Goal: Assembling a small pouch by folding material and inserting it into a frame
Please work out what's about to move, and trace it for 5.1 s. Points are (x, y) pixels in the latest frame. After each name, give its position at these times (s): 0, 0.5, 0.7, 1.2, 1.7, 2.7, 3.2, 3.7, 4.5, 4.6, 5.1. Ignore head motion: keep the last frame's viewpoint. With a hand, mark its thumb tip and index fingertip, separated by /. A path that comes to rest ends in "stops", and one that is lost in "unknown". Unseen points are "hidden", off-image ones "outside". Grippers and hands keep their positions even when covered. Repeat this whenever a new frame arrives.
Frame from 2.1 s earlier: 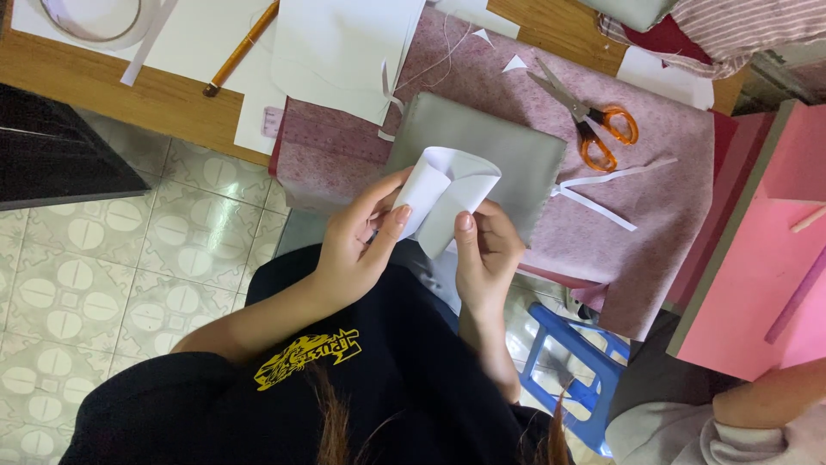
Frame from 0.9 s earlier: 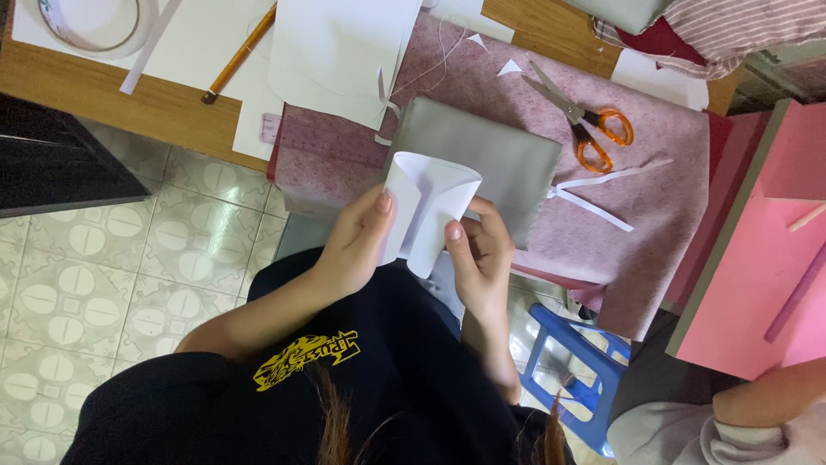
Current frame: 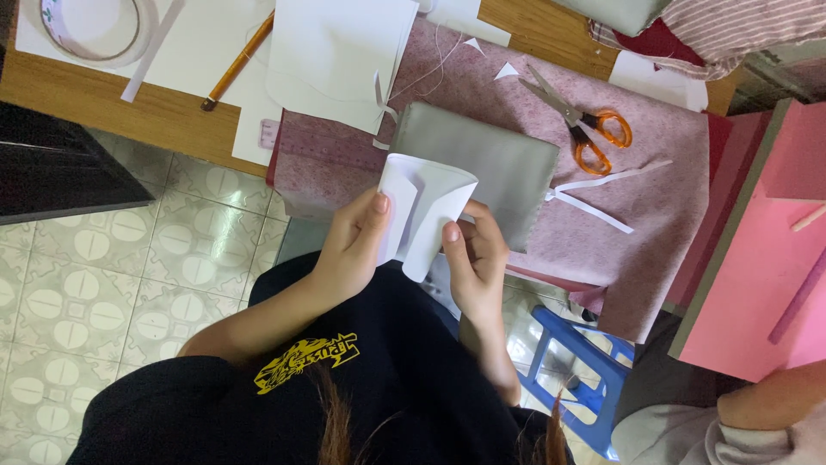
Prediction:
curved white paper piece: (423, 212) (427, 217) (428, 217) (428, 216) (434, 213) (437, 207) (425, 185) (460, 198) (464, 210) (471, 219) (454, 226)
left hand: (383, 200)/(416, 201) (384, 204)/(417, 208) (387, 204)/(419, 203) (379, 199)/(408, 217) (394, 202)/(419, 218) (397, 223)/(419, 196) (417, 220)/(402, 172) (447, 207)/(443, 158) (441, 228)/(439, 189) (449, 229)/(463, 193) (429, 220)/(446, 177)
right hand: (457, 229)/(450, 207) (454, 227)/(448, 213) (453, 223)/(446, 216) (463, 223)/(450, 221) (475, 216)/(451, 217) (439, 220)/(453, 207) (444, 221)/(462, 193) (474, 245)/(473, 208) (474, 246)/(493, 223) (474, 249)/(488, 228) (485, 249)/(461, 232)

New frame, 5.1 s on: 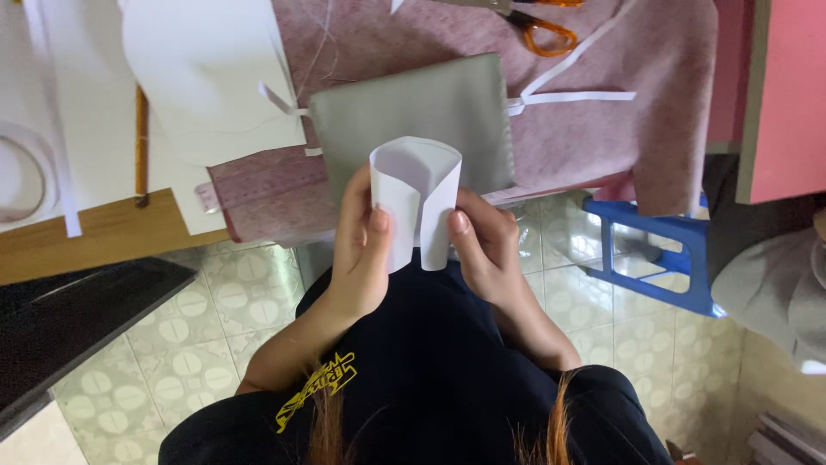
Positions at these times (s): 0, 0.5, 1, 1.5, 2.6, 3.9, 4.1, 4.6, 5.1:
curved white paper piece: (414, 200) (391, 201) (385, 203) (388, 198) (413, 206) (416, 204) (396, 201) (389, 175) (375, 181)
left hand: (380, 212)/(382, 154) (363, 219)/(355, 160) (356, 217)/(339, 163) (361, 212)/(350, 160) (382, 215)/(382, 155) (383, 213)/(376, 151) (350, 208)/(344, 148) (357, 217)/(362, 154) (348, 214)/(334, 155)
right hand: (458, 209)/(428, 200) (432, 213)/(401, 209) (432, 215)/(406, 229) (430, 209)/(415, 230) (434, 189)/(424, 195) (443, 187)/(429, 189) (450, 198)/(423, 181) (433, 202)/(420, 175) (408, 227)/(393, 205)

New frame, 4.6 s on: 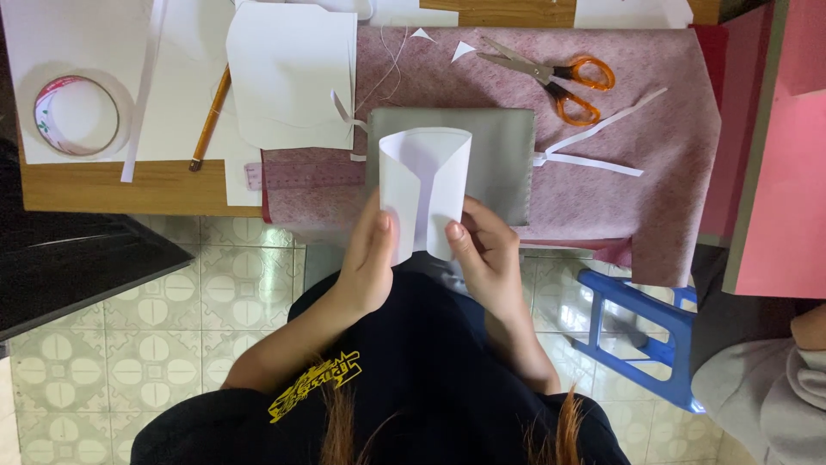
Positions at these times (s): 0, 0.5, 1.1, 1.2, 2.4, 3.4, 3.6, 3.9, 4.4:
curved white paper piece: (423, 191) (411, 193) (412, 190) (411, 190) (429, 217) (423, 218) (422, 218) (414, 218) (380, 198)
left hand: (390, 218)/(404, 169) (384, 214)/(382, 163) (378, 211)/(381, 163) (377, 212)/(384, 163) (398, 214)/(432, 191) (392, 205)/(428, 211) (389, 204)/(424, 215) (378, 208)/(398, 173) (335, 198)/(342, 160)
right hand: (455, 224)/(448, 199) (429, 239)/(420, 218) (431, 235)/(428, 219) (427, 234)/(424, 215) (458, 213)/(445, 221) (458, 217)/(444, 224) (465, 218)/(445, 224) (505, 223)/(481, 200) (457, 326)/(480, 316)

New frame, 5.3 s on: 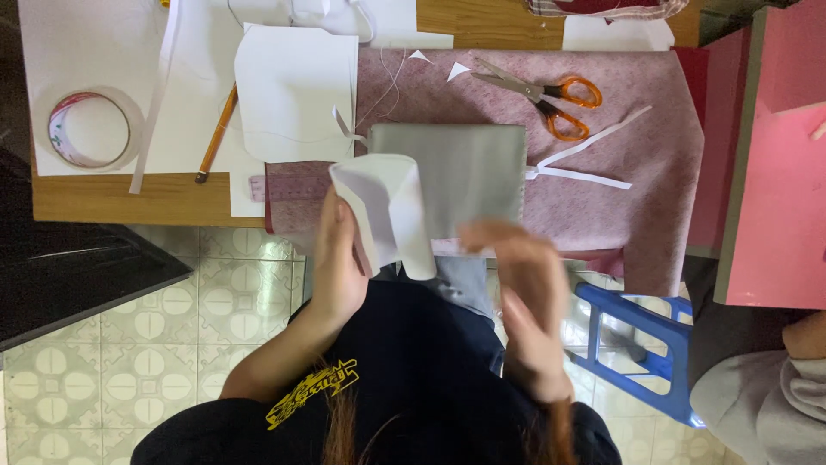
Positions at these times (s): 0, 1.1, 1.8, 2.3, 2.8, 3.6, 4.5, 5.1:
curved white paper piece: (385, 213) (576, 212) (503, 95) (511, 92) (493, 126) (474, 135) (476, 137) (468, 134)
gray fabric pouch with white ties: (445, 182) (445, 175) (467, 167) (461, 152) (455, 159) (453, 157) (461, 154) (456, 150)
left hand: (336, 205)/(357, 167) (381, 234)/(393, 202) (380, 157)/(387, 130) (375, 139)/(378, 106) (367, 137)/(369, 104) (393, 180)/(377, 157) (417, 183)/(404, 189) (421, 178)/(395, 189)
right hand: (506, 297)/(498, 235) (573, 252)/(579, 220) (515, 130)/(546, 55) (568, 110)/(549, 81) (515, 154)/(540, 115) (481, 173)/(492, 130) (476, 185)/(494, 124) (475, 196)/(501, 120)

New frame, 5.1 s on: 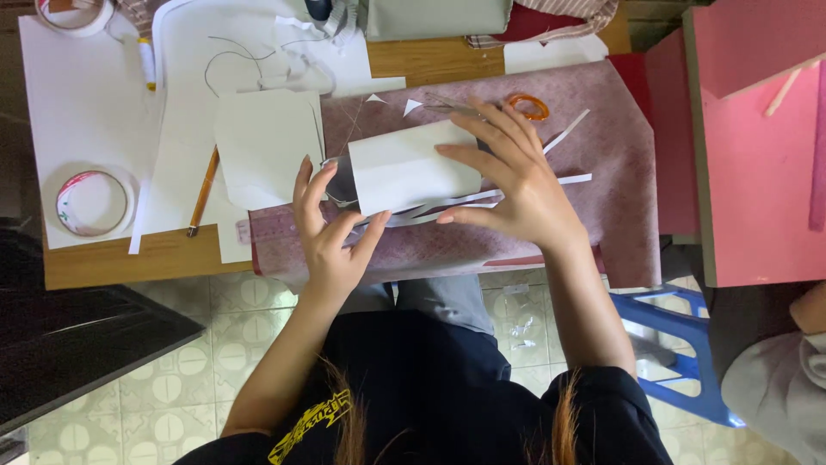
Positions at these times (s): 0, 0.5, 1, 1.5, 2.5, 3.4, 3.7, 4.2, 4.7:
curved white paper piece: (418, 165) (418, 176) (413, 196) (410, 190) (413, 191) (419, 178) (424, 179) stops
gray fabric pouch with white ties: (413, 181) (410, 188) (411, 197) (414, 196) (423, 198) (427, 187) (430, 188) stops
left hand: (386, 209)/(365, 222) (387, 224)/(362, 208) (392, 236)/(345, 176) (388, 221)/(360, 178) (395, 233)/(364, 171) (385, 210)/(366, 173) (387, 209)/(372, 175) (384, 206)/(368, 180) (387, 209)/(369, 182)
right hand: (431, 218)/(439, 150) (408, 219)/(394, 141) (426, 228)/(402, 181) (418, 222)/(392, 164) (418, 226)/(399, 163) (457, 209)/(459, 133) (454, 205)/(455, 136) (446, 196)/(443, 155) (442, 210)/(429, 149)

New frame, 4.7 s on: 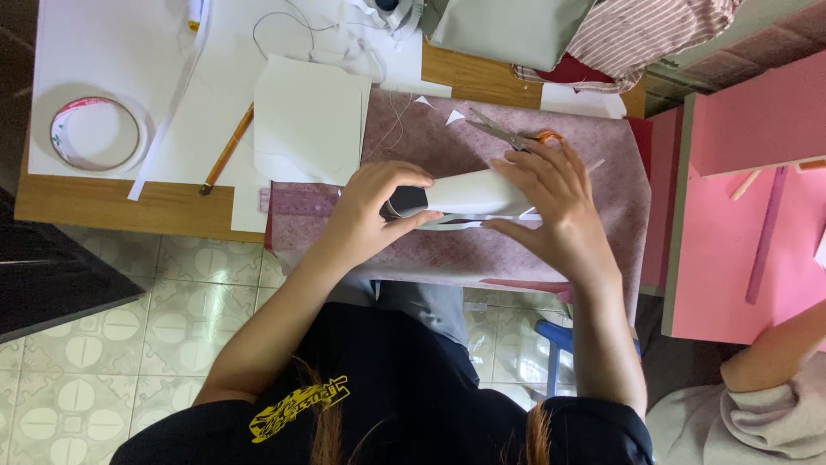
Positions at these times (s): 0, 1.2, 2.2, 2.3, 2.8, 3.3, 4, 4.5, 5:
curved white paper piece: (480, 194) (572, 196) (440, 238) (426, 228) (529, 177) (489, 165) (475, 185) (477, 185) (492, 187)
gray fabric pouch with white ties: (465, 203) (464, 185) stops
left hand: (437, 211)/(432, 182) (428, 215)/(400, 156) (432, 262)/(384, 187) (431, 252)/(376, 181) (485, 204)/(485, 178) (433, 135)/(474, 126) (413, 139)/(460, 152) (488, 197)/(507, 178) (488, 205)/(509, 177)
right hand: (484, 223)/(494, 163) (580, 270)/(549, 203) (507, 332)/(495, 235) (509, 315)/(509, 231) (538, 213)/(553, 175) (510, 206)/(522, 196) (479, 227)/(490, 225) (474, 229)/(484, 227) (548, 232)/(564, 206)

